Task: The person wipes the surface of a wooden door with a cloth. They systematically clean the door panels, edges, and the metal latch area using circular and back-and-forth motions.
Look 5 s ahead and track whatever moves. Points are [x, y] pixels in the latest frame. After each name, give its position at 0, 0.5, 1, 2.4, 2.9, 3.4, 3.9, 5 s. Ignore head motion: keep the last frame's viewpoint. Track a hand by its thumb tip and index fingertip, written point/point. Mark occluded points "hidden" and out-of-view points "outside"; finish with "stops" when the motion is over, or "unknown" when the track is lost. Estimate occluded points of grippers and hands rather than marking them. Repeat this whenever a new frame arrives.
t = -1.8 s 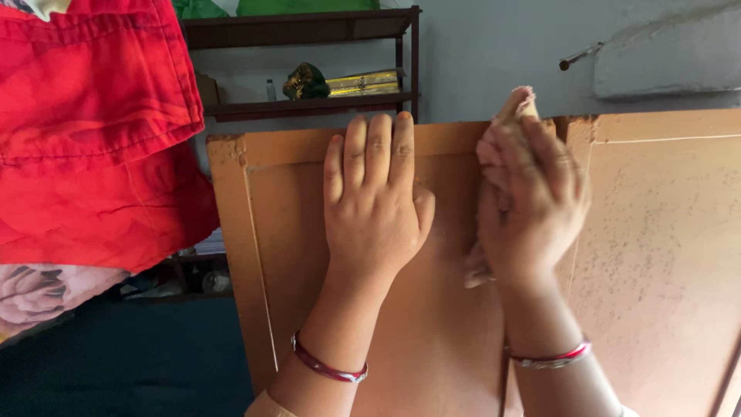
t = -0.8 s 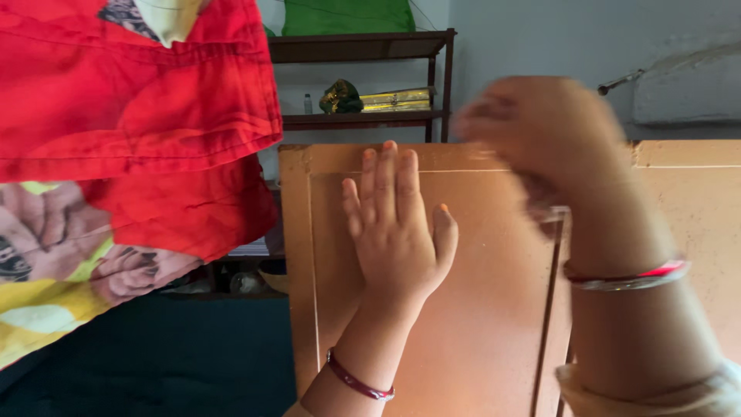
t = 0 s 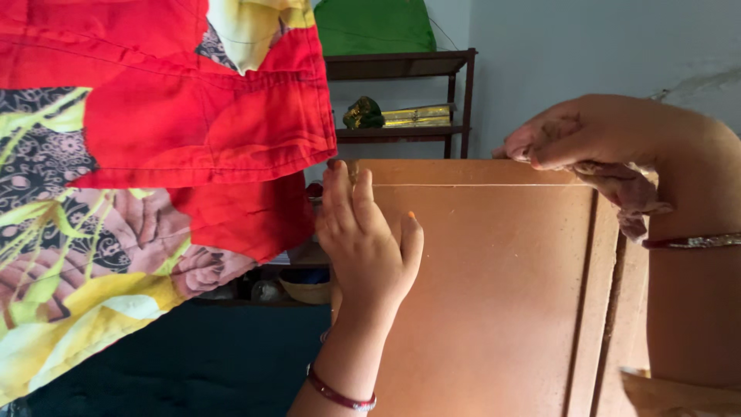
pinkish-beige cleaning cloth: [596, 171] [393, 183] [387, 205] [343, 309] [343, 288] [345, 306] outside [354, 402]
left hand: [406, 213]/[365, 169] [337, 232]/[323, 189] [398, 211]/[341, 145] [341, 320]/[333, 282] [341, 298]/[327, 264] [342, 313]/[328, 279] [350, 414]/[337, 400] [356, 391]/[338, 345]
right hand: [518, 153]/[509, 152] [350, 175]/[334, 153] [371, 179]/[360, 112] [331, 263]/[326, 214] [358, 311]/[360, 273] [361, 336]/[364, 303] [369, 334]/[361, 307] [351, 374]/[346, 343]

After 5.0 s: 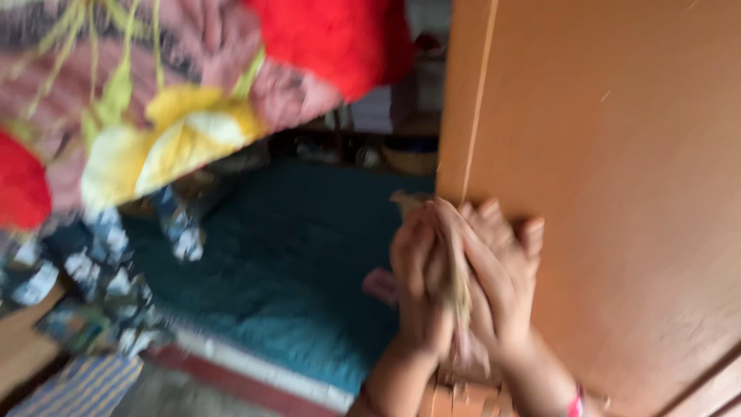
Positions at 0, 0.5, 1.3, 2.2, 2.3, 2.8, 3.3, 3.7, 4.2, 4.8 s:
pinkish-beige cleaning cloth: [452, 278] [587, 191] [684, 140] [706, 210] outside [615, 136] [601, 152] [589, 159] [674, 203] outside
left hand: [458, 266]/[437, 213] [489, 229]/[447, 167] [478, 196]/[440, 159] [502, 241]/[468, 192] [510, 255]/[491, 205] [525, 266]/[502, 217] [528, 265]/[506, 217] [530, 263]/[504, 224] [529, 266]/[505, 217] [527, 267]/[509, 220]
right hand: [449, 249]/[445, 213] [504, 242]/[510, 209] [579, 183]/[594, 133] [633, 229]/[661, 188] [704, 190]/outside [567, 163]/[573, 122] [562, 173]/[569, 128] [550, 187]/[567, 148] [651, 219]/[665, 182] outside

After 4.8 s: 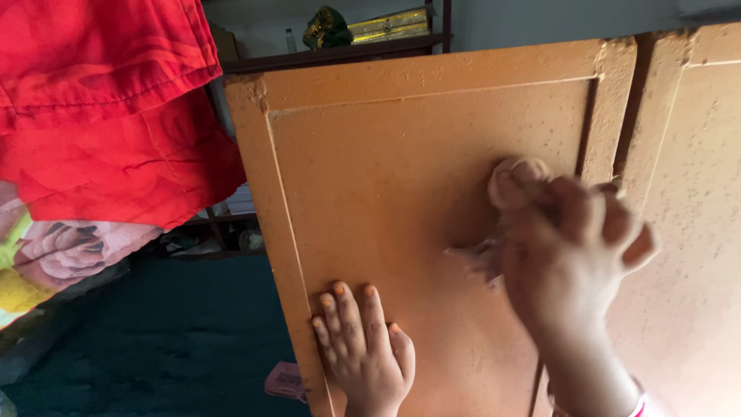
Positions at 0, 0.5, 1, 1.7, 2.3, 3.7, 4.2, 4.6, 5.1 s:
pinkish-beige cleaning cloth: [519, 208] [503, 223] [461, 163] [580, 183] [586, 221] [507, 199] [496, 216] [509, 155] [485, 111]
left hand: [392, 324]/[367, 286] [398, 327]/[369, 288] [412, 299]/[380, 256] [411, 285]/[373, 244] [411, 295]/[373, 254] [428, 310]/[396, 273] [428, 315]/[394, 276] [405, 325]/[387, 286] [376, 316]/[356, 282]
right hand: [514, 206]/[512, 193] [511, 228]/[505, 216] [469, 172]/[464, 129] [568, 180]/[594, 135] [553, 230]/[624, 183] [490, 248]/[506, 205] [484, 272]/[494, 223] [469, 187]/[514, 137] [438, 152]/[489, 108]

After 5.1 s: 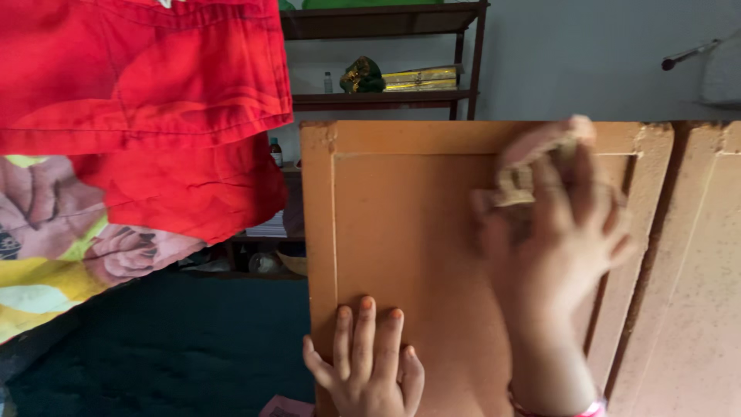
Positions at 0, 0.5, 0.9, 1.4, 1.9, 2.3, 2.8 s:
pinkish-beige cleaning cloth: [533, 168] [360, 173] [545, 178] [353, 163] [409, 196] [569, 233] [550, 260]
left hand: [407, 348]/[391, 312] [405, 351]/[393, 315] [404, 352]/[391, 314] [401, 355]/[390, 320] [402, 359]/[389, 325] [420, 373]/[398, 334] [435, 379]/[420, 339]
right hand: [485, 199]/[536, 165] [362, 216]/[356, 184] [520, 212]/[549, 188] [346, 214]/[348, 169] [407, 233]/[413, 197] [540, 260]/[573, 234] [520, 297]/[552, 263]

